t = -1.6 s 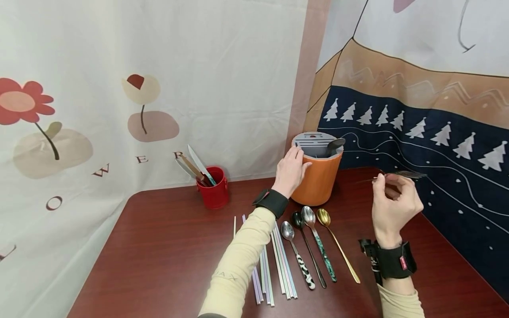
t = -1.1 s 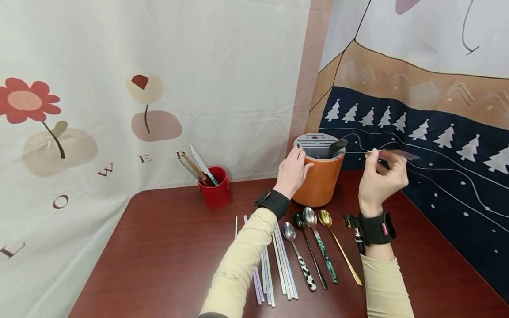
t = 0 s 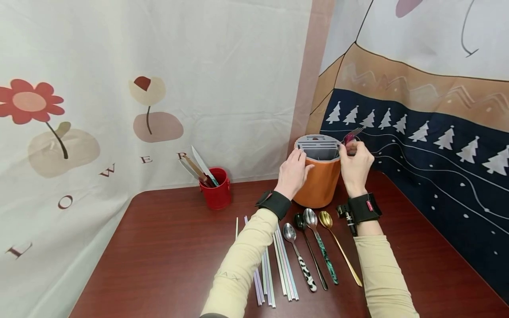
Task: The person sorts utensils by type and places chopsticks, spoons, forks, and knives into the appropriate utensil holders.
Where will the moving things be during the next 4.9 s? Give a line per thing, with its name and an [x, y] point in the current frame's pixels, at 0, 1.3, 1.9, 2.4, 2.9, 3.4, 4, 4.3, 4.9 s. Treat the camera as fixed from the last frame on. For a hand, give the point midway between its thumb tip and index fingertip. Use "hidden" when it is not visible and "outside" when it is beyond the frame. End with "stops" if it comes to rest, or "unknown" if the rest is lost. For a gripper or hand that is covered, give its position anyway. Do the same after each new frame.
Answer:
gold spoon: [339, 246] [339, 246] [339, 246] [339, 246] [339, 246] [339, 245] [339, 245] [342, 238] [343, 215]
right hand: [348, 144] [348, 153] [355, 167] [344, 194] [337, 233] [336, 240] [336, 238] [341, 232] [343, 209]

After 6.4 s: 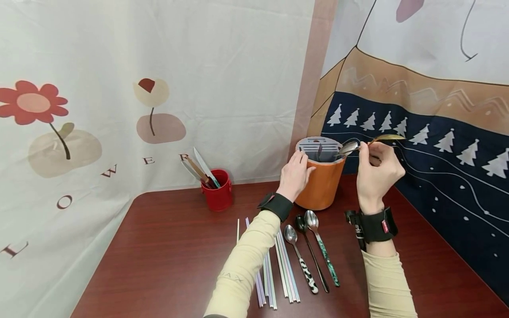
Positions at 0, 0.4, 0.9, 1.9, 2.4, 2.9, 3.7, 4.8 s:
gold spoon: [364, 145] [354, 145] [344, 148] [343, 154] stops
green-handled spoon: [323, 247] [323, 247] [323, 247] [323, 247] [323, 247] [323, 247] [323, 246] [330, 233]
right hand: [372, 143] [360, 142] [343, 151] [339, 158] [341, 165] [330, 191] [318, 240] [329, 229]

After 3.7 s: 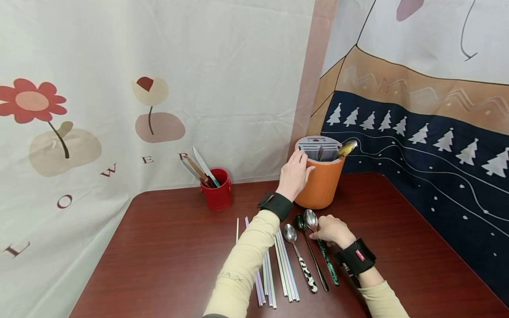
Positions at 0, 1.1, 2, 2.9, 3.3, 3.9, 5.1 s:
green-handled spoon: [322, 246] [329, 232] [342, 190] [361, 147] [347, 147] [342, 152] [342, 154]
right hand: [318, 240] [328, 229] [347, 188] [364, 145] [352, 146] [342, 153] [333, 180]

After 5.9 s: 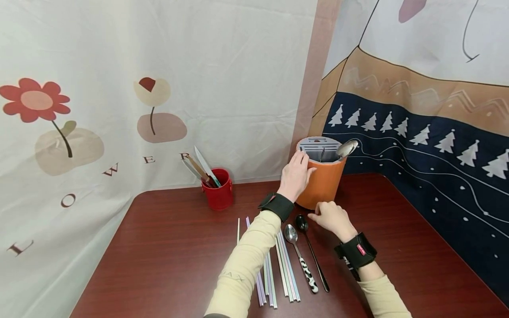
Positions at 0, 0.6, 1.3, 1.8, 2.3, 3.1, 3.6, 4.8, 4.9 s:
black spoon: [312, 252] [312, 252] [315, 252] [320, 235] [334, 195] [375, 152] [357, 151] [338, 156] [338, 156]
right hand: [316, 218] [308, 240] [310, 242] [320, 225] [341, 187] [384, 144] [367, 146] [337, 159] [337, 159]

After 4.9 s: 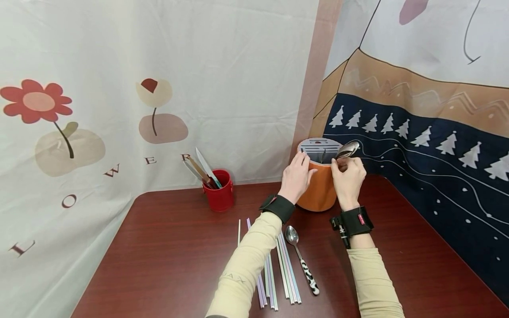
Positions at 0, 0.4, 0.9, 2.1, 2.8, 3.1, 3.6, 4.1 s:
spoon with cow-print handle: [302, 261] [302, 261] [302, 261] [303, 260] [307, 261] [308, 256] [316, 241] [329, 215]
right hand: [338, 160] [339, 162] [332, 175] [300, 257] [302, 254] [307, 249] [317, 235] [332, 207]

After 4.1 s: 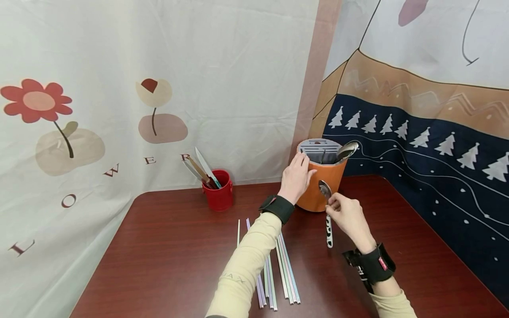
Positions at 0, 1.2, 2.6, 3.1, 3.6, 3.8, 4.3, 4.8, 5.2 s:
spoon with cow-print handle: [328, 215] [356, 178] [339, 158] [334, 158] stops
left hand: [315, 163] [315, 163] [315, 164] [315, 163] [315, 164] [315, 164] [313, 163] [293, 164] [257, 203]
right hand: [331, 207] [364, 176] [346, 156] [343, 159] [343, 164] [341, 166] stops

